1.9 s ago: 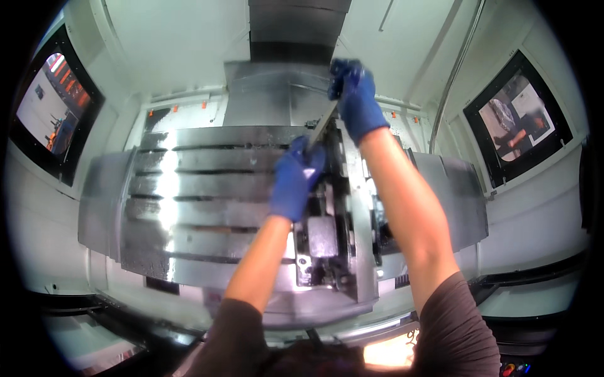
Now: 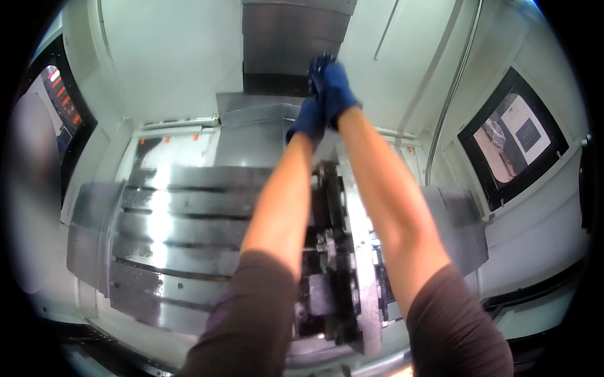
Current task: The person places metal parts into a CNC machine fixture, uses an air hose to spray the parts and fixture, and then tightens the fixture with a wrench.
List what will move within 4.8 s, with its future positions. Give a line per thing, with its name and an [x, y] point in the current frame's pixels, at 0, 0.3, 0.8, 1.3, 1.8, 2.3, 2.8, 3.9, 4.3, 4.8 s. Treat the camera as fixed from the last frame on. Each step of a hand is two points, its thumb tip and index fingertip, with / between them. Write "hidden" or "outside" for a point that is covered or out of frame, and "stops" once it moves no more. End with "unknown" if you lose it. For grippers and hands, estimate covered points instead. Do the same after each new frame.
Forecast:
long steel combination wrench: hidden hidden hidden hidden [259, 147] [327, 285] [350, 328] [344, 324] [366, 332] [392, 327]
left hand: [343, 111]/[343, 108] [357, 137]/[356, 131] [340, 134]/[341, 132] [277, 133]/[284, 132] [321, 157]/[327, 135] [391, 369]/[390, 354] [364, 328]/[367, 327] [359, 334]/[361, 341] [374, 340]/[377, 346] [396, 364]/[413, 355]
right hand: [323, 74]/[324, 76] [354, 112]/[356, 108] [358, 89]/[347, 95] [294, 100]/[299, 98] [341, 175]/[345, 170] [363, 372]/[359, 371] [340, 349]/[336, 348] [335, 351]/[330, 348] [352, 366]/[347, 367] [367, 367]/[363, 362]

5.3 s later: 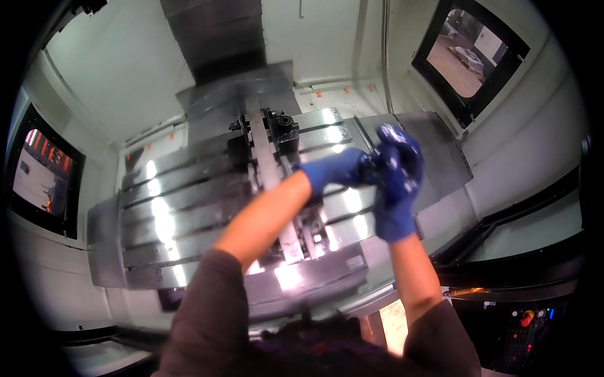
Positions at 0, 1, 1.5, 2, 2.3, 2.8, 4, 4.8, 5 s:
long steel combination wrench: [366, 170] hidden hidden hidden hidden hidden hidden [296, 85] [291, 88]
left hand: [367, 186]/[372, 175] [319, 158]/[327, 151] [325, 166]/[328, 161] [309, 136]/[319, 129] [300, 99]/[307, 94] [322, 131]/[320, 127] [281, 132]/[253, 114] stops
right hand: [385, 155]/[385, 136] [312, 148]/[307, 134] [310, 152]/[307, 138] [291, 107]/[291, 97] [284, 69]/[277, 68] [302, 109]/[294, 96] [317, 163]/[312, 154] [308, 50]/[309, 37] [306, 49]/[308, 39]

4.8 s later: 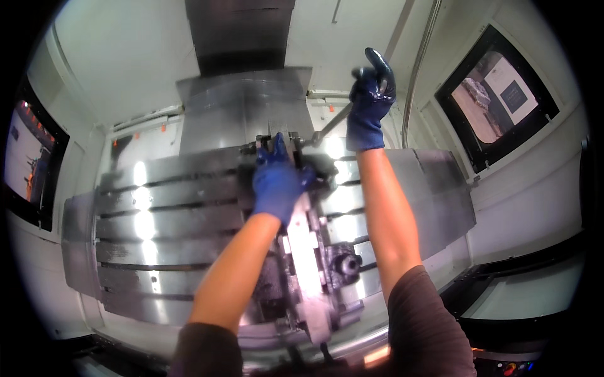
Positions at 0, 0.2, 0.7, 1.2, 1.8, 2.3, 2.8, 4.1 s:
long steel combination wrench: [343, 114] [336, 119] [309, 119] [306, 129] [304, 100] [312, 132] [317, 128] [322, 134]
steel clamp hex nut: [306, 142] [300, 141] hidden hidden [301, 142] [305, 142] [304, 141] [293, 135]
left hand: [309, 170]/[275, 133] [307, 172]/[275, 135] [306, 167]/[273, 132] [250, 149]/[251, 134] [249, 150]/[247, 150] [249, 152]/[247, 151] [252, 152]/[248, 150] [246, 144]/[245, 145]
right hand: [369, 71]/[375, 53] [375, 71]/[373, 56] [335, 79]/[325, 73] [342, 117]/[335, 110] [296, 81]/[295, 87] [306, 133]/[304, 132] [315, 141]/[312, 134] [308, 133]/[302, 145]

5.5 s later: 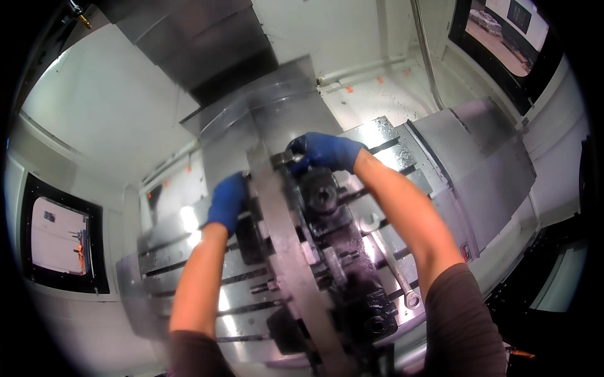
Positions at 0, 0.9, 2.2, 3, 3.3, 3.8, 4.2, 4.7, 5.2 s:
long steel combination wrench: [392, 262] [392, 262] [392, 262] [392, 262] [392, 262] [395, 264] [428, 225] [423, 126] [301, 145]
steel clamp hex nut: [290, 156] [296, 157] [305, 156] hidden hidden [301, 160] stops
left hand: [241, 182]/[245, 180] [241, 181]/[245, 182] [296, 162]/[287, 151] [296, 164]/[288, 148] [297, 144]/[291, 131] [266, 249]/[243, 225] [244, 293]/[213, 274] [252, 188]/[247, 171] [254, 187]/[252, 181]
right hand: [292, 171]/[288, 164] [306, 159]/[299, 150] [307, 155]/[309, 159] [302, 159]/[301, 157] [306, 149]/[305, 151] [387, 257]/[389, 233] [420, 216]/[415, 207] [467, 46]/[440, 37] [343, 60]/[318, 60]

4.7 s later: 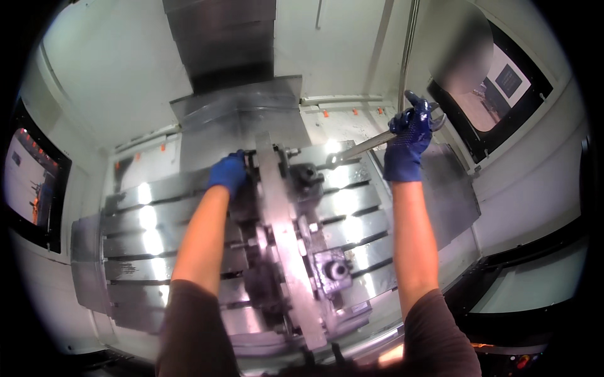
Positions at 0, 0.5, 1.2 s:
long steel combination wrench: [382, 139] [316, 131] [307, 101]
steel clamp hex nut: [291, 152] [291, 152] [306, 152]
right hand: [421, 100]/[408, 92] [349, 93]/[332, 88] [290, 56]/[290, 59]

